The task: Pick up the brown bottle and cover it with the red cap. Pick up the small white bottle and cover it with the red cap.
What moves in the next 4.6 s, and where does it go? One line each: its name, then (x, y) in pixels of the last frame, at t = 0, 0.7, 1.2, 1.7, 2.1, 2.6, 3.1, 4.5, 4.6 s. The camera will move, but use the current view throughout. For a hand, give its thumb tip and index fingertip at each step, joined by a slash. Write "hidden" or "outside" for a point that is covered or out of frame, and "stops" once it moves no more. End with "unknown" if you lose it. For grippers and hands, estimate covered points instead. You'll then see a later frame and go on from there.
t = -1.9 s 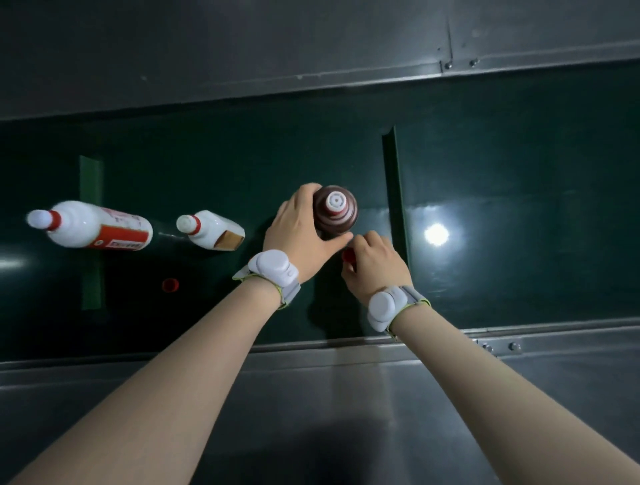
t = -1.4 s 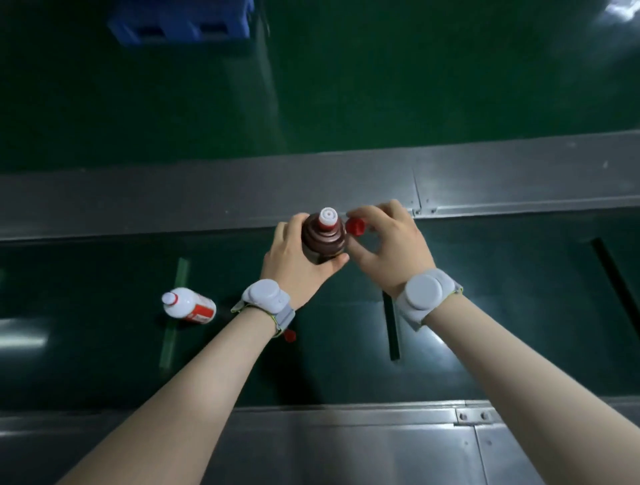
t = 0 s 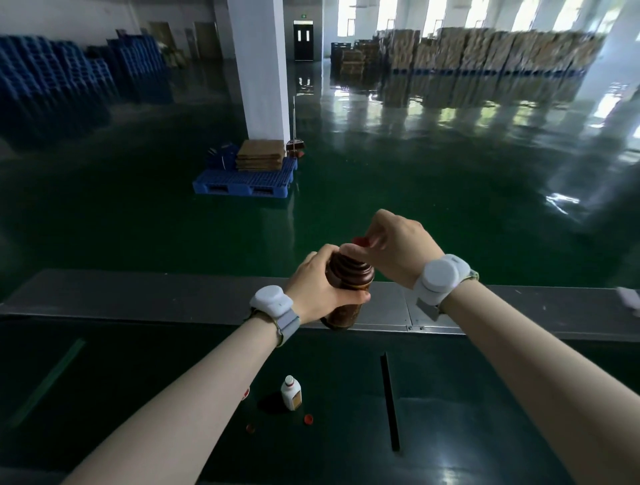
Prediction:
brown bottle: (346, 285) (363, 292) (371, 296) (368, 314) (360, 341) (354, 385) (353, 399) (323, 394) (323, 394)
tall red cap: (360, 243) (368, 250) (376, 260) (374, 292) (364, 333) (357, 384) hidden (359, 397) (359, 397)
short orange-red cap: (308, 419) (308, 419) (308, 419) (308, 419) (308, 419) (308, 419) (308, 419) (307, 398) (307, 387)
left hand: (371, 295)/(349, 258) (383, 297)/(356, 271) (389, 301)/(362, 276) (383, 326)/(357, 304) (371, 359)/(355, 336) (339, 400)/(333, 387) (322, 402)/(316, 396) (296, 392)/(286, 380) (295, 389)/(285, 378)
right hand: (345, 247)/(370, 241) (360, 249)/(375, 255) (362, 259)/(371, 264) (362, 290)/(375, 296) (358, 335)/(368, 337) (355, 386)/(364, 387) (357, 399)/(364, 395) (305, 402)/(309, 397) (303, 390)/(306, 379)

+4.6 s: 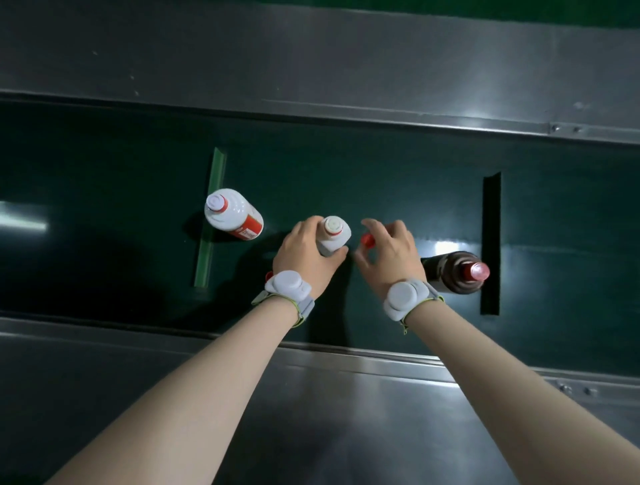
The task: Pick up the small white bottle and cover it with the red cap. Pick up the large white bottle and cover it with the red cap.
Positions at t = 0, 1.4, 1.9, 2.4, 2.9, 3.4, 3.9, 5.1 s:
small white bottle: (333, 235) (344, 250) (363, 244) (371, 242) (356, 236) (343, 232) (339, 233) (322, 242)
short orange-red cap: (367, 241) (359, 204) (395, 210) (403, 208) (378, 197) (358, 207) (339, 223) (349, 238)
left hand: (347, 246)/(327, 225) (373, 269)/(356, 210) (378, 269)/(358, 220) (387, 266)/(361, 222) (374, 259)/(339, 222) (361, 243)/(330, 218) (349, 247)/(333, 224) (247, 284)/(239, 266)
right hand: (361, 247)/(365, 227) (343, 225)/(357, 191) (367, 213)/(400, 207) (378, 198)/(425, 211) (358, 201)/(380, 195) (342, 213)/(363, 205) (372, 217)/(366, 208) (261, 282)/(268, 267)

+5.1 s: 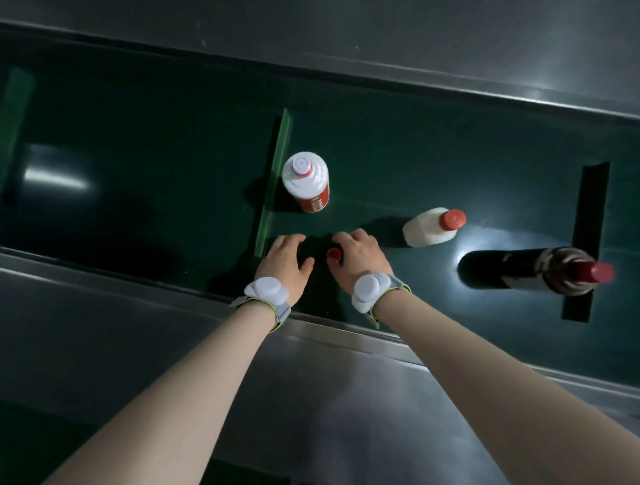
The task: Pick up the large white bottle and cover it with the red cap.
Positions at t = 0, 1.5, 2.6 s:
small dark red cap: (334, 255) (304, 158) (312, 157)
left hand: (311, 258)/(302, 237) (315, 183)/(301, 155) (318, 185)/(302, 151)
right hand: (330, 257)/(336, 241) (304, 161)/(302, 149) (299, 160)/(320, 155)

